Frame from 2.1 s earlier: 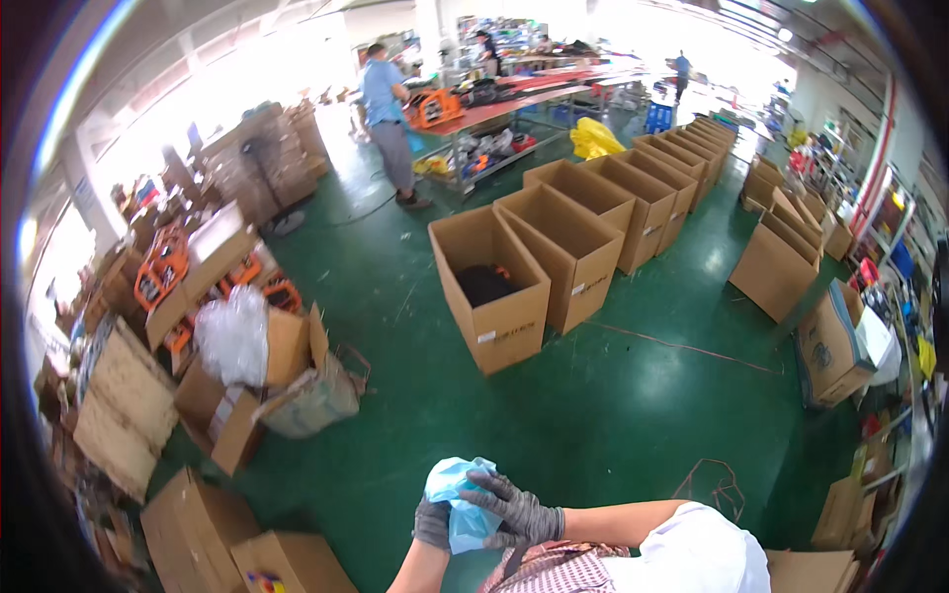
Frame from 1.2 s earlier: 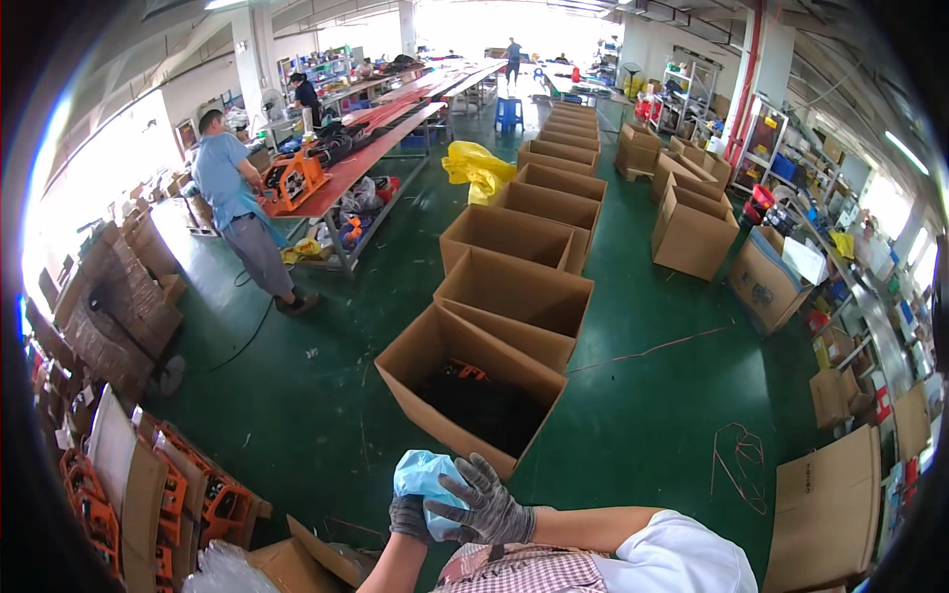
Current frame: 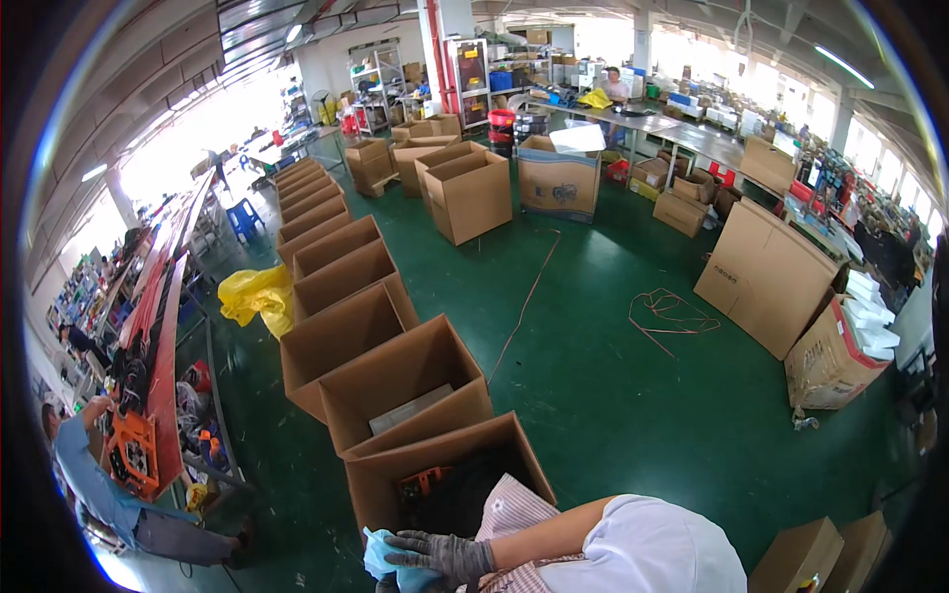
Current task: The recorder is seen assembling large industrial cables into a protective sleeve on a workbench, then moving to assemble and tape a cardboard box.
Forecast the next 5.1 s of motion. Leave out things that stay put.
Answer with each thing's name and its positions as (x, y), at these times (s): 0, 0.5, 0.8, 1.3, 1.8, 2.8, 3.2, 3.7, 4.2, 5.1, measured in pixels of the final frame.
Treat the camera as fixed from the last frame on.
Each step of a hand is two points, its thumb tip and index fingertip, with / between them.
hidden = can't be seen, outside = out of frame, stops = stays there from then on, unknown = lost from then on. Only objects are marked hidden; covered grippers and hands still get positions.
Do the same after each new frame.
light blue plastic bag: (390, 557) (396, 550) (410, 577) (469, 567) (479, 558) (380, 548) (358, 590) outside outside hidden
left hand: (364, 541)/(368, 522) (410, 579)/(388, 552) outside/(388, 555) (487, 588)/(476, 571) (490, 569)/(483, 541) (362, 554)/(371, 533) outside/(363, 580) outside outside unknown
right hand: (425, 588)/(389, 559) (419, 571)/(393, 549) (414, 571)/(402, 558) (463, 565)/(444, 546) (493, 558)/(466, 545) (394, 563)/(364, 539) outside outside unknown

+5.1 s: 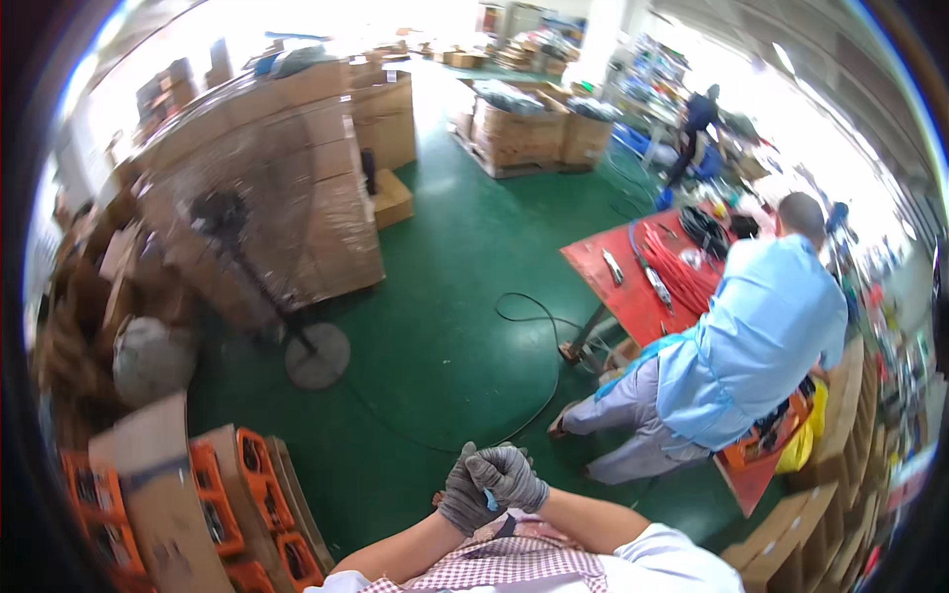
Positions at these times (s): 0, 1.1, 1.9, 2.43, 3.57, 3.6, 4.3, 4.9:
light blue plastic bag: (491, 500) (494, 167) (558, 143) (618, 170) hidden hidden hidden hidden
left hand: (477, 445)/(509, 451) (495, 163)/(501, 169) (562, 140)/(563, 146) (617, 167)/(622, 172) (613, 193)/(612, 198) (610, 189)/(611, 196) (578, 197)/(579, 206) (526, 230)/(520, 245)
right hand: (468, 461)/(469, 474) (496, 169)/(502, 161) (569, 151)/(570, 153) (620, 162)/(620, 169) (634, 156)/(634, 164) (633, 155)/(632, 162) (567, 149)/(566, 158) (508, 172)/(504, 186)

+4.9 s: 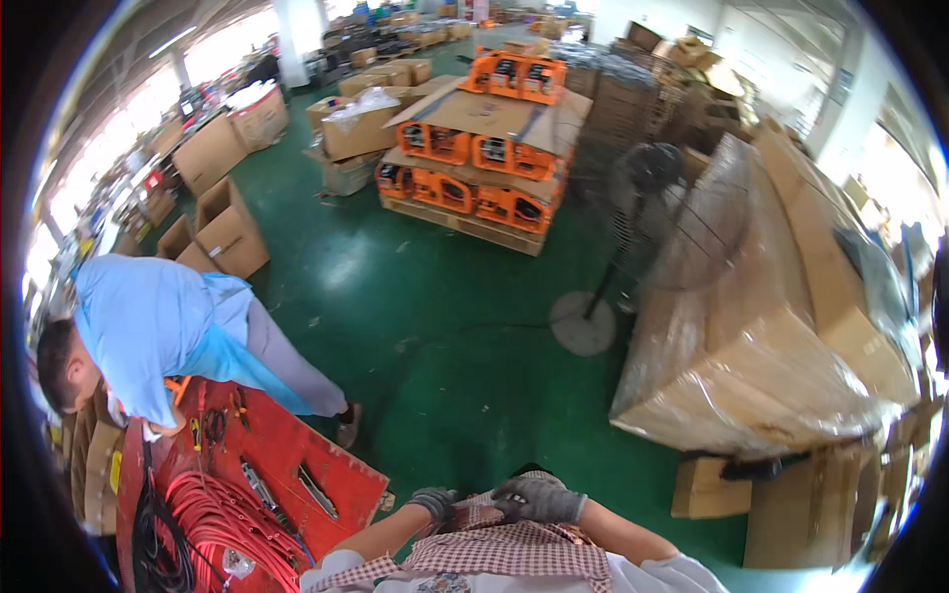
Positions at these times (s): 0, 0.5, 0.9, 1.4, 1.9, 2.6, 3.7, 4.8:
left hand: (456, 515)/(455, 498) (435, 444)/(429, 447) (421, 401)/(420, 405) (385, 352)/(388, 356) (360, 274)/(364, 282) (256, 277)/(259, 284) (224, 312)/(230, 317) (148, 391)/(153, 398)
right hand: (499, 509)/(496, 498) (472, 334)/(463, 344) (402, 269)/(394, 284) (365, 220)/(367, 231) (307, 183)/(307, 192) (224, 173)/(224, 186) (134, 266)/(134, 277) (120, 404)/(124, 411)

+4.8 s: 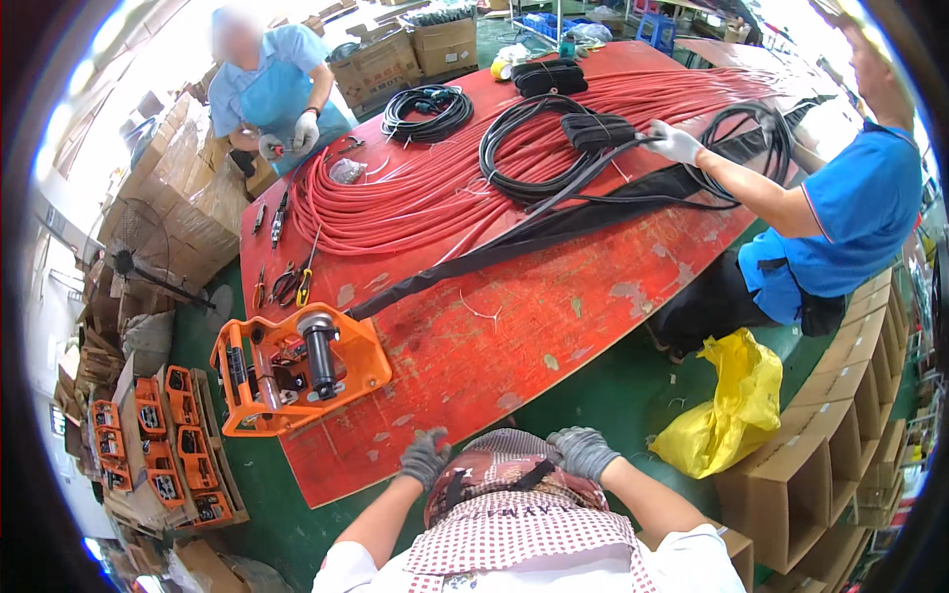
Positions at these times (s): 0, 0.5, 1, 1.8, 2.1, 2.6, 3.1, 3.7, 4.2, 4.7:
long black protective sleeve: (593, 216) (558, 218) (537, 222) (555, 214) (576, 188) (605, 162) stops
folded black sleeve bundle: (598, 130) (598, 130) (598, 130) (598, 130) (598, 130) (597, 139) (596, 107) (501, 74) (490, 90) (490, 90)
long red hose: (477, 234) (477, 234) (477, 234) (477, 234) (493, 233) (510, 222) (529, 214) (578, 184) (595, 169) (613, 195)
long black cable: (556, 200) (556, 200) (556, 200) (556, 200) (556, 200) (556, 200) (556, 200) (556, 200) (556, 200) (602, 203)
left hand: (444, 448)/(437, 433) (410, 300)/(393, 287) (418, 313)/(400, 299) (480, 272)/(460, 257) (486, 269)/(465, 262) (517, 239)/(492, 236) (530, 225)/(516, 229) (566, 211)/(556, 213) (575, 190)/(568, 191) (586, 218)/(584, 211)
right hand: (551, 456)/(552, 442) (576, 410)/(580, 400) (534, 337)/(533, 330) (579, 183)/(580, 190) (576, 183)/(590, 201) (570, 180)/(578, 197) (584, 138)/(580, 143) (560, 123)/(564, 130) (621, 119)/(622, 113) (629, 194)/(625, 186)

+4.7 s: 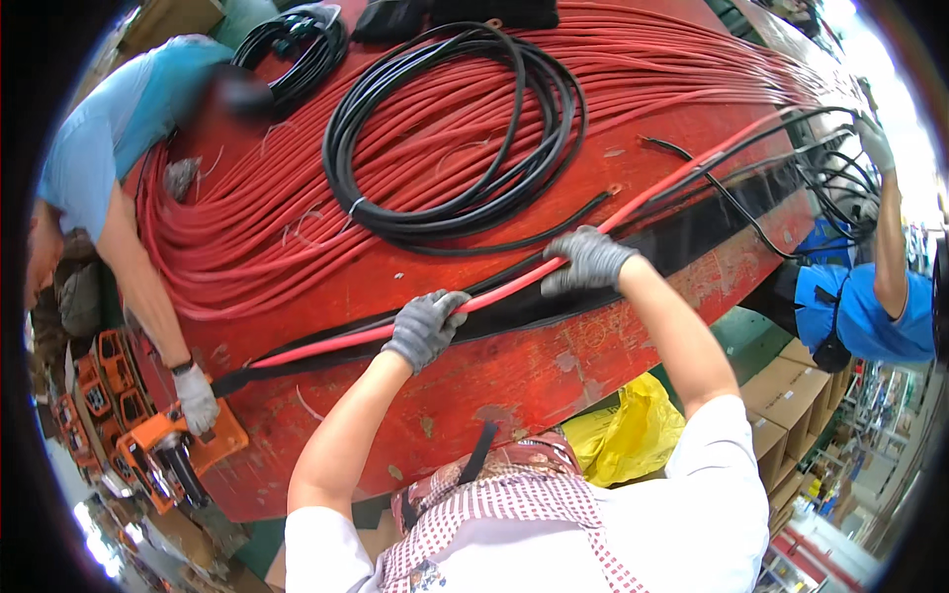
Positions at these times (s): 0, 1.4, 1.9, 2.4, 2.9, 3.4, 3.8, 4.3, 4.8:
long black protective sleeve: (541, 301) (542, 298) (527, 300) (532, 308) (457, 335) (407, 353) (400, 357) (410, 348) (453, 334)
long red hose: (519, 282) (528, 285) (512, 262) (527, 304) (472, 300) (461, 298) (525, 293) (495, 301) (613, 262)
long black cable: (504, 274) (528, 264) (504, 241) (530, 317) (463, 326) (448, 322) (495, 325) (477, 325) (612, 281)
left hand: (462, 316)/(463, 300) (419, 323)/(416, 301) (450, 353)/(455, 327) (447, 369)/(448, 346) (261, 380)/(245, 353) (259, 372)/(257, 359) (273, 376)/(266, 357) (262, 373)/(263, 372) (299, 376)/(293, 353)
right hand: (551, 277)/(553, 249) (631, 234)/(623, 219) (645, 210)/(640, 190) (643, 266)/(637, 251) (608, 268)/(600, 241) (277, 358)/(269, 345) (276, 362)/(281, 347) (271, 365)/(287, 357) (502, 303)/(514, 305)

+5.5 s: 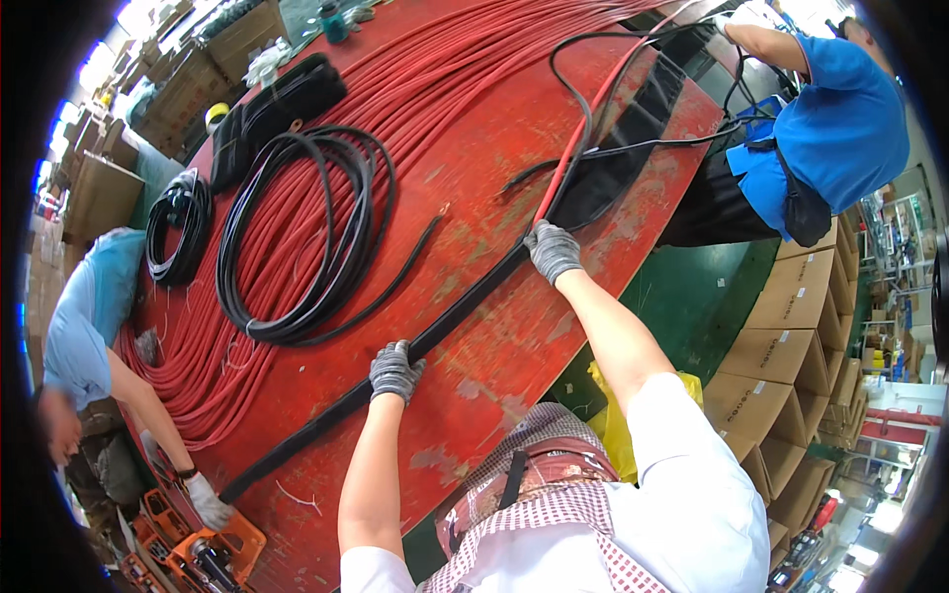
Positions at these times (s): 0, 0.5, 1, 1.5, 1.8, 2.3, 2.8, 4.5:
long black protective sleeve: (497, 276) (508, 273) (526, 268) (556, 231) (573, 224) (587, 208) (613, 182) (620, 187)
long red hose: (555, 185) (553, 194) (559, 194) (541, 204) (556, 201) (572, 184) (600, 163) (609, 170)
long black cable: (569, 182) (567, 187) (571, 193) (557, 196) (571, 190) (587, 169) (617, 140) (598, 176)
left hand: (422, 365)/(405, 344) (467, 325)/(455, 317) (515, 296)/(498, 276) (502, 295)/(489, 284) (513, 297)/(497, 285) (520, 281)/(509, 276) (503, 290)/(500, 288) (568, 215)/(555, 209)
right hand: (527, 237)/(538, 235) (529, 244)/(540, 243) (536, 253)/(544, 257) (522, 264)/(525, 269) (537, 253)/(540, 256) (537, 241)/(546, 245) (574, 203)/(580, 205) (582, 230)/(581, 229)

